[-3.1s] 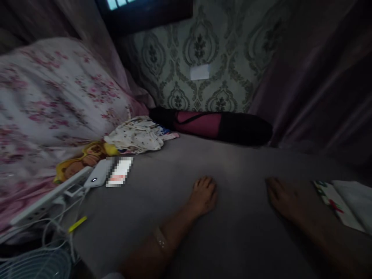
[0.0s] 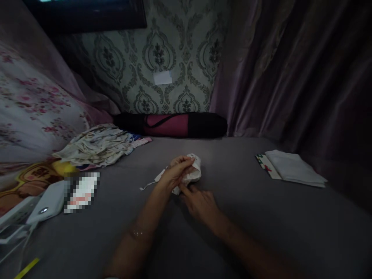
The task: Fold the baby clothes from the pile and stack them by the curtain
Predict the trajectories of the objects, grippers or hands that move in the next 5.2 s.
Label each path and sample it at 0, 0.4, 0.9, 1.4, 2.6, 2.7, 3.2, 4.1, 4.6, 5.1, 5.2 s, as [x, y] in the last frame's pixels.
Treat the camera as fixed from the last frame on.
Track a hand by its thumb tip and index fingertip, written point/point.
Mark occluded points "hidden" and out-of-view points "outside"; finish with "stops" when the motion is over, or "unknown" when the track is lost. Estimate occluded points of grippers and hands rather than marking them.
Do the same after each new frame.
white printed baby shirt: [185, 171] [184, 172] [202, 181] [204, 184] [198, 175] [198, 170] [194, 138] [198, 151] [200, 148] [202, 145] [202, 140]
left hand: [197, 159]/[191, 161] [182, 152]/[179, 155] [181, 151]/[179, 155] [187, 173]/[185, 165] [170, 152]/[169, 153] [170, 146]/[167, 146] [171, 128]/[170, 129] [173, 128]/[170, 130] [179, 129]/[177, 131] [181, 122]/[178, 123] [181, 120]/[178, 122]
right hand: [184, 196]/[178, 184] [190, 181]/[193, 181] [217, 167]/[215, 161] [227, 160]/[226, 164] [236, 152]/[236, 151] [236, 149]/[237, 148] [228, 133]/[228, 133] [230, 130]/[230, 132] [226, 132]/[225, 134] [227, 121]/[228, 123] [227, 120]/[228, 122]

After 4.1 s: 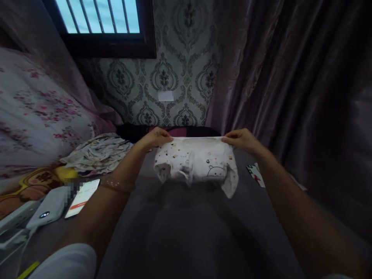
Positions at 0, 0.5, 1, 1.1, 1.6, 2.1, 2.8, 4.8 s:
white printed baby shirt: [196, 160] [198, 157] [200, 156] [200, 151] [203, 159] [200, 178] [192, 199] [196, 189]
left hand: [178, 139]/[174, 141] [183, 140]/[180, 142] [183, 135]/[180, 136] [183, 134]/[180, 134] [182, 134]/[180, 135] [168, 148]/[168, 145] [177, 169]/[175, 172] [158, 180]/[154, 180]
right hand: [222, 142]/[222, 144] [219, 144]/[219, 146] [220, 135]/[221, 137] [220, 135]/[221, 137] [228, 136]/[225, 137] [239, 153]/[233, 149] [210, 171]/[211, 173] [238, 183]/[239, 185]

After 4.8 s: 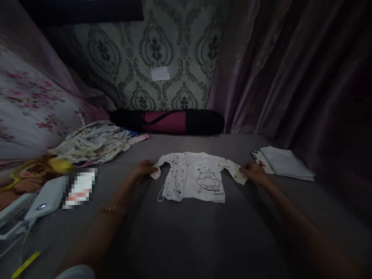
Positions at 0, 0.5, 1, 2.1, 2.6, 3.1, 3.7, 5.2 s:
left hand: [157, 168]/[152, 168] [145, 155]/[144, 153] [185, 188]/[184, 186] [195, 178]/[197, 181] [185, 184]/[184, 184] [174, 185]/[172, 189] [168, 189]/[167, 191] [186, 164]/[187, 165]
right hand: [241, 169]/[243, 171] [254, 168]/[254, 166] [188, 188]/[190, 188] [198, 175]/[198, 175] [194, 185]/[193, 188] [187, 157]/[186, 156] [186, 152]/[184, 149] [198, 162]/[194, 162]

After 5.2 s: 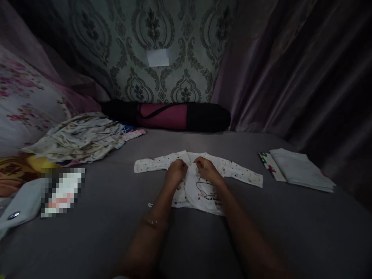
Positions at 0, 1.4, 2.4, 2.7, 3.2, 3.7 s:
right hand: [198, 164]/[194, 163] [193, 160]/[193, 161] [200, 160]/[197, 161] [210, 157]/[206, 155] [209, 155]/[208, 155] [213, 156]/[210, 154]

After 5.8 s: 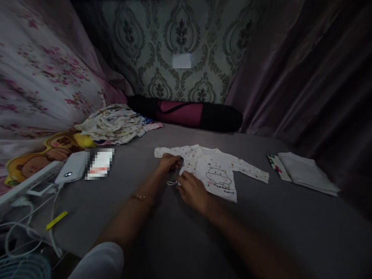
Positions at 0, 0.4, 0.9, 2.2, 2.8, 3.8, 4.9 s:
left hand: [181, 157]/[179, 163] [181, 151]/[180, 151] [180, 171]/[175, 173] [162, 143]/[159, 145] [163, 147]/[160, 146] unknown
right hand: [180, 185]/[177, 183] [185, 176]/[180, 178] [198, 165]/[196, 162] [211, 157]/[207, 155] [197, 146]/[196, 145] [184, 151]/[186, 146] [182, 152]/[184, 145]

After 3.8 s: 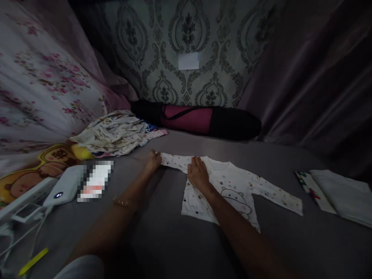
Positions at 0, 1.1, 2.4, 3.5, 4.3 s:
right hand: [190, 165]/[193, 158] [187, 166]/[190, 157] [188, 167]/[191, 157] [239, 160]/[232, 157] [292, 193]/[292, 193]

